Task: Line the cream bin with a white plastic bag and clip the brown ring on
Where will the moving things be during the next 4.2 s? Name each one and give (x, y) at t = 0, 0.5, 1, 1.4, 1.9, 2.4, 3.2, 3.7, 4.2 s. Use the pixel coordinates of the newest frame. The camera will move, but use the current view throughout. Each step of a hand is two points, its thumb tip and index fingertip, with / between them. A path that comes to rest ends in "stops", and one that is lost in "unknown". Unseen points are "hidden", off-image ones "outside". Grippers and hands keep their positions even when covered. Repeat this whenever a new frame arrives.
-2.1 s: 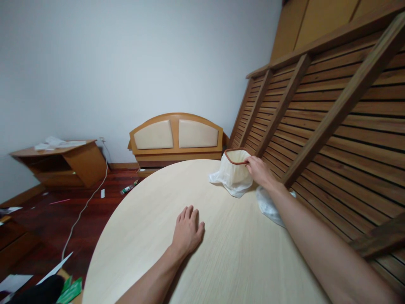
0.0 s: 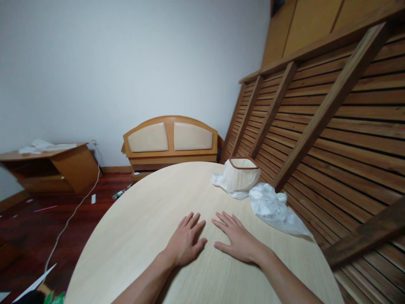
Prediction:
cream plastic bin: (240, 176) (237, 175) (218, 191) (202, 209) (210, 219) (209, 218) (185, 198) (190, 213) (209, 215)
brown square ring: (243, 164) (244, 163) (225, 183) (213, 205) (229, 217) (229, 215) (235, 223) (248, 231) (248, 231)
white plastic bag: (236, 182) (232, 181) (208, 201) (197, 216) (208, 214) (206, 213) (192, 204) (203, 219) (221, 213)
left hand: (204, 240)/(206, 222) (203, 239)/(205, 223) (200, 226)/(185, 200) (194, 226)/(181, 198) (192, 225)/(197, 205) (190, 226)/(198, 206) (192, 214)/(170, 196) (196, 236)/(196, 225) (203, 235)/(186, 202)
right hand: (215, 246)/(211, 222) (242, 177)/(238, 166) (224, 199)/(218, 197) (218, 227)/(214, 226) (226, 226)/(228, 192) (225, 222)/(226, 192) (227, 234)/(228, 209) (233, 202)/(227, 198) (243, 203)/(242, 188)

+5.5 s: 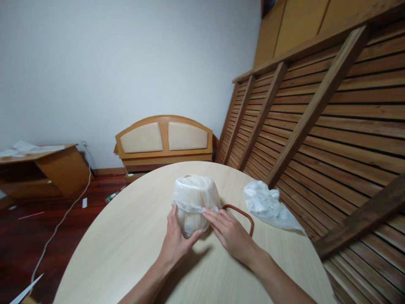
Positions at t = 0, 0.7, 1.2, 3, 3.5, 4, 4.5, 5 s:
cream plastic bin: (194, 208) (190, 187) stops
white plastic bag: (196, 202) (194, 207) (192, 206) (196, 238) (200, 233) (175, 215) (145, 223) (129, 234)
white plastic bag: (268, 204) (268, 204) (268, 204) (268, 204) (268, 204) (268, 204) (262, 202) (258, 199)
left hand: (195, 227)/(178, 204) (182, 221)/(179, 211) (176, 218)/(174, 199) unknown
right hand: (215, 225)/(200, 213) (213, 228)/(205, 211) (222, 218)/(209, 214) (204, 269)/(194, 264) (209, 241)/(207, 221) (227, 211)/(226, 195) (255, 197)/(273, 190) (254, 195)/(259, 188)

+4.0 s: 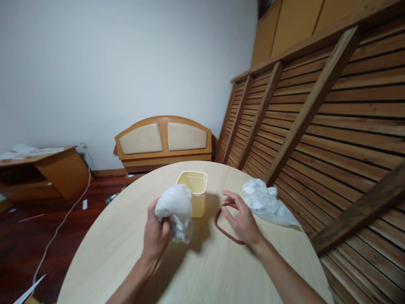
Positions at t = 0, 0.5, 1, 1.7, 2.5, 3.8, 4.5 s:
cream plastic bin: (194, 193) (194, 193) (194, 193) (192, 203) (182, 198) stops
white plastic bag: (175, 212) (146, 221) (131, 231) stops
white plastic bag: (266, 202) (260, 199) (256, 196) (240, 186) (217, 215) (205, 258) (202, 258)
left hand: (164, 217)/(162, 199) (163, 214)/(159, 199) (172, 210)/(176, 193) (181, 215)/(187, 212) (170, 213)/(173, 196) (191, 224)/(191, 228) (187, 223)/(188, 224)
right hand: (225, 207)/(224, 192) (253, 195)/(271, 188) (252, 193)/(257, 185) (244, 196)/(240, 181) (225, 231)/(217, 216) (211, 231)/(209, 231) (215, 220)/(214, 221)

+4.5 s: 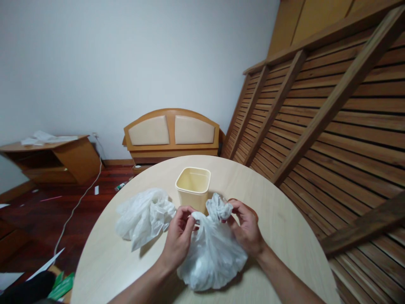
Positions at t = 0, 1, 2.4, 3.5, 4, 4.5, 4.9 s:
white plastic bag: (212, 248) (211, 257) (216, 250) (223, 246) (227, 235) (225, 226) (226, 230)
left hand: (196, 214)/(196, 215) (198, 212)/(191, 202) (201, 222)/(202, 207) (212, 251)/(210, 214) (205, 231)/(201, 214) (211, 232)/(203, 205) (213, 233)/(213, 219)
right hand: (224, 214)/(223, 214) (212, 232)/(211, 233) (226, 213)/(219, 202) (234, 217)/(229, 215) (237, 239)/(227, 215) (232, 215)/(223, 204) (237, 248)/(220, 205)

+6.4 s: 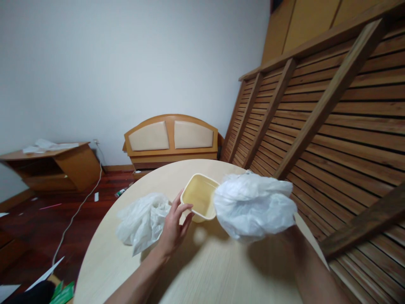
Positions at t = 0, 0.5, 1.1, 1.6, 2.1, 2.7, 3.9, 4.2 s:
cream plastic bin: (200, 198) (207, 215) (206, 226) (208, 227) (208, 224) (208, 224) (208, 224) hidden
white plastic bag: (214, 214) (209, 201) (204, 203) (203, 200) (205, 201) (206, 201) (237, 240) (226, 217)
left hand: (190, 212)/(192, 206) (190, 221)/(196, 214) (190, 222)/(189, 205) (191, 218)/(189, 204) (190, 220)/(197, 208) (191, 221)/(199, 213) (185, 212)/(193, 209) (184, 175)/(182, 175)

